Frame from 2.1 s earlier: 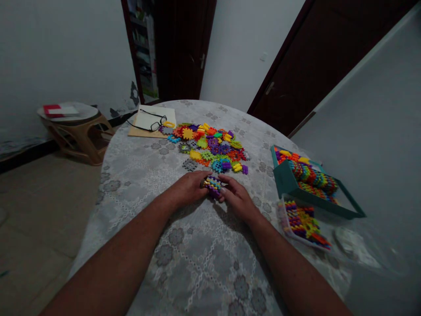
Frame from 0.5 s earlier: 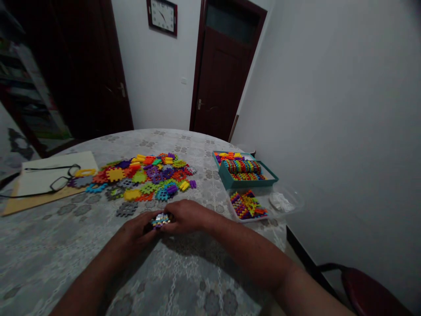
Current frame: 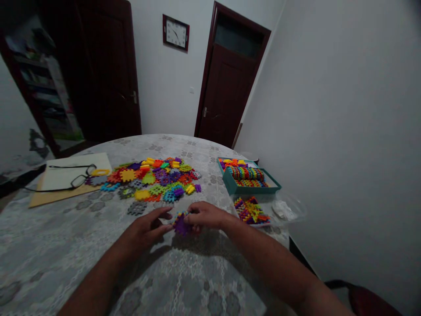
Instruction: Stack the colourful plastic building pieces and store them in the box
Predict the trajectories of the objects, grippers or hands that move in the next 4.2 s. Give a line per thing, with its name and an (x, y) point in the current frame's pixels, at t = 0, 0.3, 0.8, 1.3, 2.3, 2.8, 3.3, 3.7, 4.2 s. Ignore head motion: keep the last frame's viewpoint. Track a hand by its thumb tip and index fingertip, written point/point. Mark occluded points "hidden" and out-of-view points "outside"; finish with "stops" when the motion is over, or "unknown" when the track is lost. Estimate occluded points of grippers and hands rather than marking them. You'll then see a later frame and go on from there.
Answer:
multicoloured stack of gear pieces: (182, 225) (226, 180) (236, 174) (237, 175) (235, 175) hidden hidden hidden hidden
stack of blue and green gear pieces: (172, 194) (172, 194) (172, 194) (172, 194) (172, 194) (172, 194) (170, 210) (173, 222) (169, 223)
purple connector block: (178, 192) (178, 192) (178, 192) (178, 192) (178, 192) (178, 192) (178, 204) (195, 197) (189, 210)
left hand: (173, 225)/(175, 210) (172, 223)/(173, 211) (172, 225)/(174, 212) (171, 227)/(174, 214) (169, 217)/(167, 213) (165, 218)/(166, 213) (163, 222)/(167, 215) (166, 227)/(170, 216) (167, 226)/(171, 210)
right hand: (183, 222)/(188, 222) (227, 179)/(228, 183) (235, 176)/(240, 178) (238, 175)/(239, 183) (241, 170)/(239, 177) (186, 197)/(185, 186) (178, 212)/(175, 203) (185, 204)/(187, 205) (184, 214)/(181, 211)

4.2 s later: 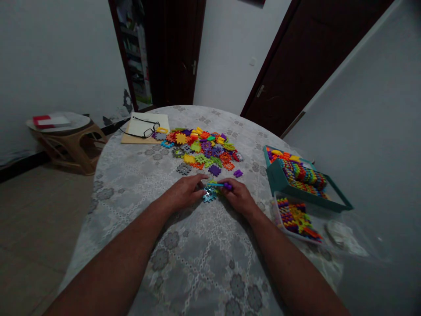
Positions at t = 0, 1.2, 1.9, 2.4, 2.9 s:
purple connector block: (228, 186) (214, 187) (196, 173) (203, 182) (206, 181)
purple connector block: (238, 173) (238, 173) (236, 175) (228, 175) (207, 186)
left hand: (205, 192)/(211, 179) (214, 195)/(215, 181) (202, 179)/(203, 177) (210, 191)/(211, 186) (206, 190)/(208, 183)
right hand: (221, 188)/(218, 184) (214, 192)/(212, 176) (236, 178)/(234, 169) (228, 177)/(226, 173) unknown

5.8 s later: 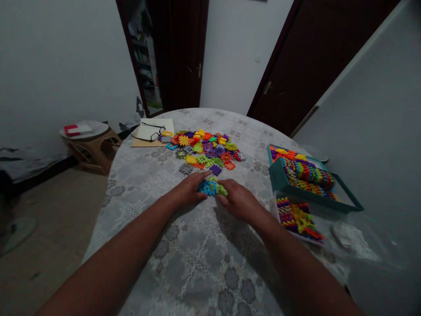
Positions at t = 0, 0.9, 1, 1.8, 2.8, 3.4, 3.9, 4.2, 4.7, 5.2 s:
left hand: (204, 197)/(212, 172) (195, 192)/(209, 174) (196, 191)/(207, 174) (203, 195)/(212, 190) (203, 193)/(212, 190) (201, 193)/(211, 187) (202, 195)/(208, 191) (203, 194)/(211, 185) stops
right hand: (221, 198)/(217, 186) (220, 192)/(213, 188) (220, 192)/(213, 188) (215, 193)/(209, 188) (222, 189)/(222, 189) (219, 191)/(214, 186) (222, 188)/(220, 188) (218, 189)/(214, 192) (219, 182)/(216, 176) (216, 177)/(217, 173)

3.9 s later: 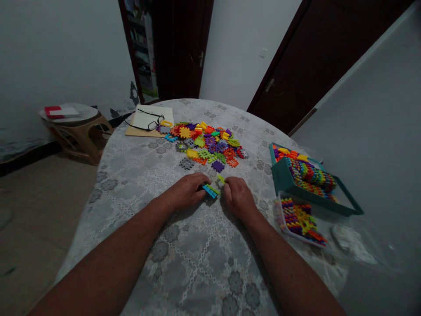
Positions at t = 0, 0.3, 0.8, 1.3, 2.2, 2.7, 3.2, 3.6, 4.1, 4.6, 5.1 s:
purple square gear piece: (218, 166) (218, 166) (218, 166) (218, 171) (216, 183) (216, 185) hidden hidden hidden hidden hidden
orange gear pieces: (232, 162) (232, 162) (232, 162) (232, 162) (232, 162) (230, 161) (223, 173) (216, 177) (212, 179) (221, 180) (223, 180)
left hand: (205, 192)/(211, 188) (205, 191)/(215, 181) (204, 191)/(215, 179) (204, 191)/(214, 180) (204, 191)/(216, 180) (204, 191)/(214, 183) (205, 191)/(214, 184) (205, 190)/(216, 182) stops
right hand: (226, 185)/(223, 185) (222, 187)/(217, 190) (223, 179)/(219, 172) (218, 173)/(219, 169) (229, 171)/(228, 165) (228, 166)/(232, 163) (224, 179)/(221, 178) (219, 179)/(217, 184) (214, 179)/(219, 187) (224, 176)/(227, 187) (229, 180)/(228, 184)

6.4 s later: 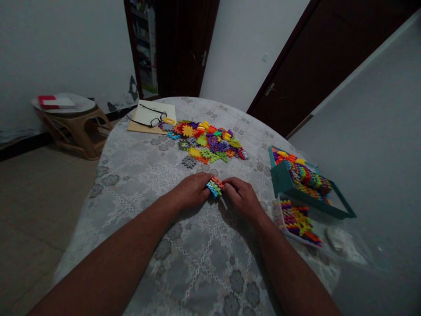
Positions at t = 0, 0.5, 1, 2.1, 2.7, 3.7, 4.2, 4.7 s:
stack of blue and green gear pieces: (215, 186) (219, 184) (220, 182) (286, 171) (303, 173) (305, 175) (303, 173) (302, 172)
left hand: (209, 190)/(216, 186) (210, 187)/(218, 181) (211, 184)/(216, 178) (206, 185)/(211, 175) (206, 186)/(212, 178) (207, 188)/(212, 179) (207, 189)/(212, 181) (207, 189)/(213, 182)
right hand: (225, 186)/(220, 187) (215, 193)/(212, 178) (211, 187)/(215, 179) (270, 173)/(273, 165) (302, 177)/(308, 178) (304, 174)/(299, 182) (299, 174)/(298, 179) unknown

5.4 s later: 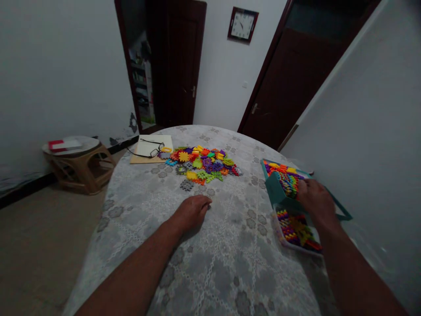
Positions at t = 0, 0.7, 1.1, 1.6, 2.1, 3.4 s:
handful of loose colourful gear pieces: (179, 159) (179, 159) (179, 159) (183, 163) (200, 180) (204, 196)
left hand: (207, 206)/(212, 204) (185, 172)/(187, 164) (182, 152)/(173, 147) (185, 154)/(175, 156) (200, 176)/(194, 172) (199, 227)/(196, 199)

